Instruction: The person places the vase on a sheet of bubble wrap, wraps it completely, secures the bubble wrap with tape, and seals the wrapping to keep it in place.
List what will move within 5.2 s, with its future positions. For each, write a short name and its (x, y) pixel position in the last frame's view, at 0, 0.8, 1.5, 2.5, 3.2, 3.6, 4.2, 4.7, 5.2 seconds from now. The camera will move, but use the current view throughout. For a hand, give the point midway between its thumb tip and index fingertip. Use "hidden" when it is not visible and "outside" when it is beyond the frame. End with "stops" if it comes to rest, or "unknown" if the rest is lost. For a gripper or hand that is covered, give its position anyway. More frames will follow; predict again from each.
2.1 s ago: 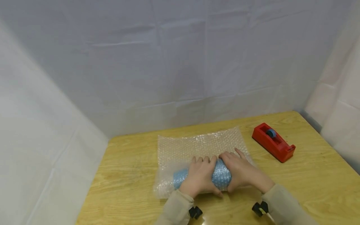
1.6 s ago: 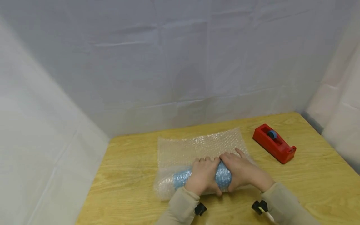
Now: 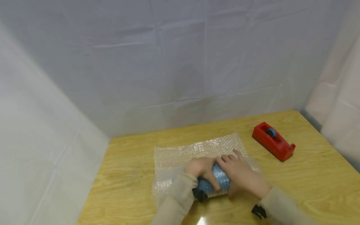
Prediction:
clear bubble wrap sheet: (204, 169) (204, 168) (203, 170) (203, 173) (204, 170) (204, 172) (203, 177) (204, 175) (205, 173)
right hand: (215, 176) (214, 176) (215, 177) (216, 175) (214, 167) (214, 170) (218, 180) (217, 178) (216, 174)

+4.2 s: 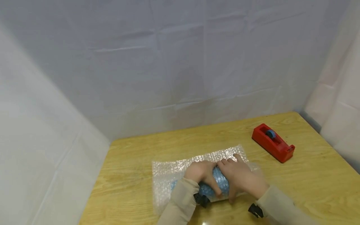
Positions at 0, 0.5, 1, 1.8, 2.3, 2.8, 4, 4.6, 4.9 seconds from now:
blue vase: (204, 184) (205, 181) (205, 177) (205, 172) (205, 178) (204, 181) (203, 177) stops
clear bubble wrap sheet: (204, 179) (205, 177) (205, 174) (206, 172) (205, 178) (206, 181) (206, 178) stops
right hand: (218, 181) (217, 179) (216, 176) (215, 171) (215, 174) stops

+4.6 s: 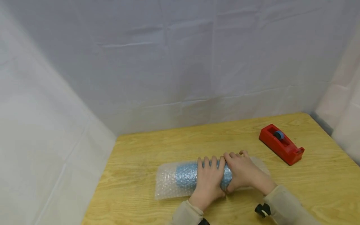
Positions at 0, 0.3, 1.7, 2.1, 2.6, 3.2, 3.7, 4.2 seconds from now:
left hand: (219, 173) (219, 174) (220, 171) (219, 169) (218, 170) (218, 169) (218, 166) unknown

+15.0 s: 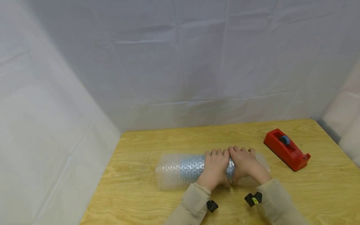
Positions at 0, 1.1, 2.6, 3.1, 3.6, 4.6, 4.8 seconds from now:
blue vase: (210, 167) (209, 173) (209, 170) (209, 170) (209, 169) (210, 173) (210, 175)

